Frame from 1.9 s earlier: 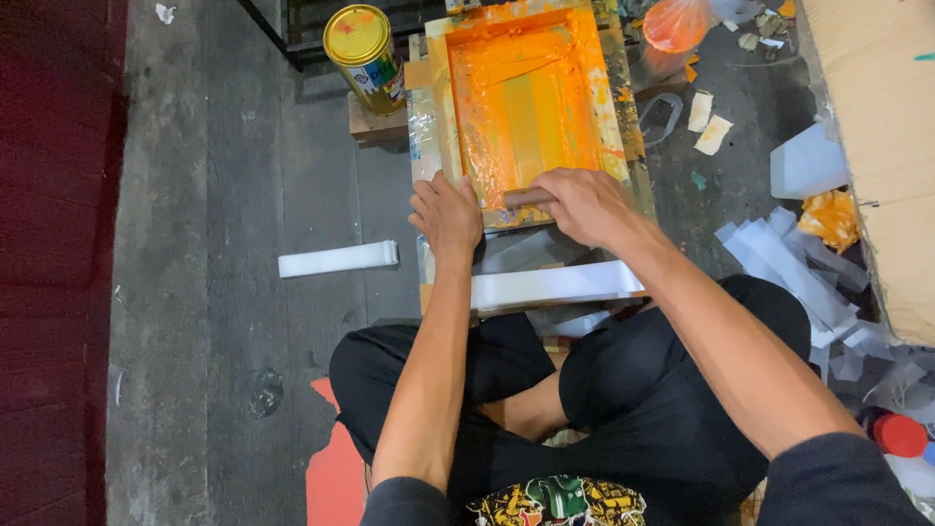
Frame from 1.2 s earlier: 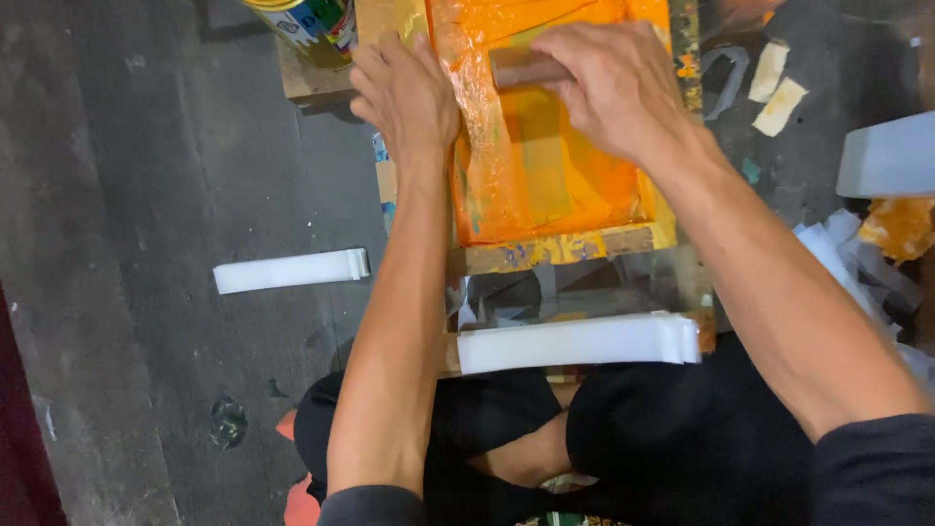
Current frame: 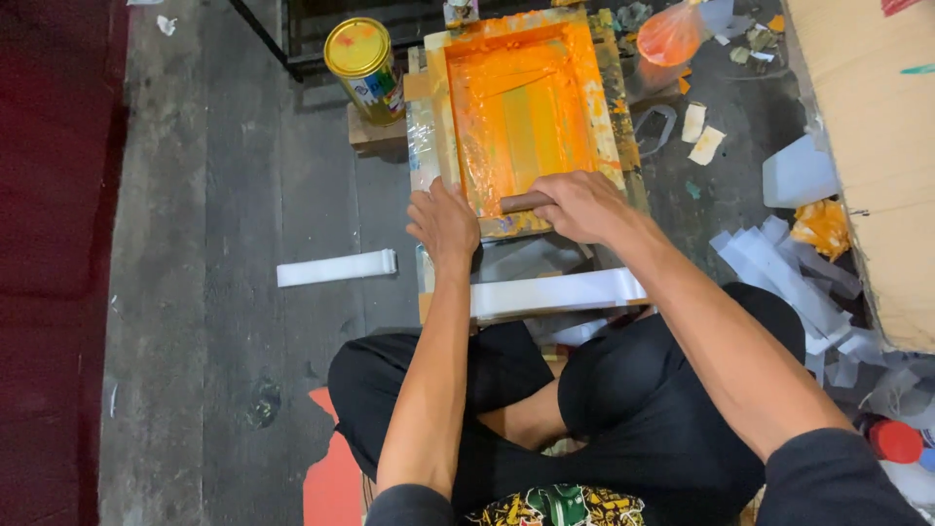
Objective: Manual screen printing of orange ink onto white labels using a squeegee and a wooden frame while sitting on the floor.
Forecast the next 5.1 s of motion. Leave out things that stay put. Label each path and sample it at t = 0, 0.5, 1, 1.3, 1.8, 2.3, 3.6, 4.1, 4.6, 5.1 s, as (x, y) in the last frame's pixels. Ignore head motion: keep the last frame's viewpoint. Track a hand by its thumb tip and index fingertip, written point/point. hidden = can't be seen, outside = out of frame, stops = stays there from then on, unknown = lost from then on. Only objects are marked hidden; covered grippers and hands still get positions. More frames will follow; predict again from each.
wooden squeegee: (532, 202) (534, 199) (523, 121) (509, 86) (531, 187) (534, 207) (510, 77) (531, 185) (543, 210) (542, 213)
left hand: (455, 183)/(443, 182) (456, 173)/(445, 175) (448, 116)/(436, 118) (439, 74)/(424, 73) (453, 131)/(443, 138) (450, 182)/(442, 183) (440, 71)/(432, 65) (459, 146)/(441, 142) (465, 193)/(447, 190) (463, 191)/(446, 188)
right hand: (545, 209)/(549, 212) (545, 203)/(542, 205) (541, 123)/(519, 112) (529, 93)/(508, 73) (549, 190)/(536, 185) (544, 214)/(551, 216) (529, 82)/(505, 61) (549, 182)/(529, 180) (558, 221)/(554, 221) (551, 219)/(544, 217)

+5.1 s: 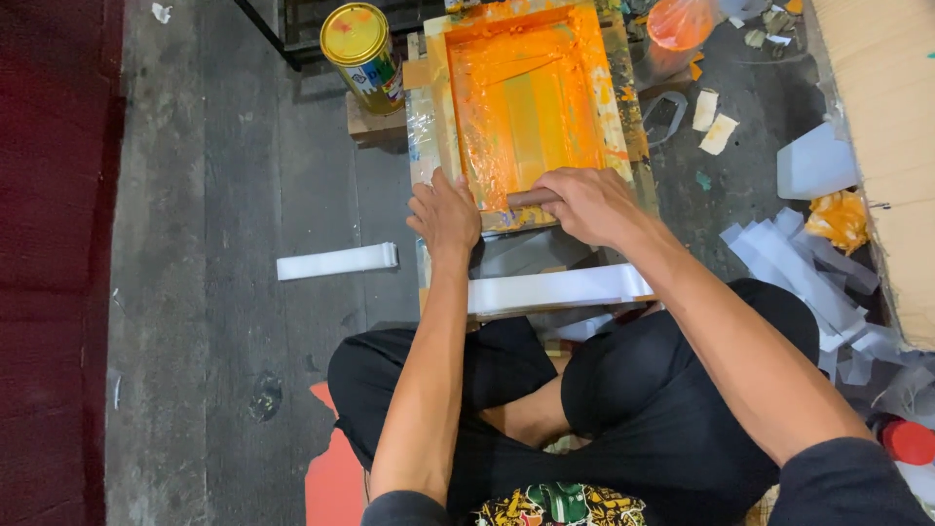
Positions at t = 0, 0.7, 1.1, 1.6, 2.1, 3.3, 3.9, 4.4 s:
wooden squeegee: (539, 197) (513, 93) (509, 88) (536, 202) (539, 210) (513, 71) (538, 199) (534, 207)
left hand: (460, 175)/(443, 173) (448, 103)/(436, 108) (441, 68)/(428, 62) (457, 167)/(445, 167) (456, 196)/(439, 187) (430, 74)/(438, 92) (445, 174)/(444, 174) (445, 188)/(441, 187)
right hand: (549, 204)/(542, 202) (538, 102)/(513, 90) (535, 100)/(508, 90) (556, 208)/(536, 205) (555, 217)/(551, 200) (541, 95)/(520, 71) (556, 211)/(546, 201) (543, 214)/(542, 209)

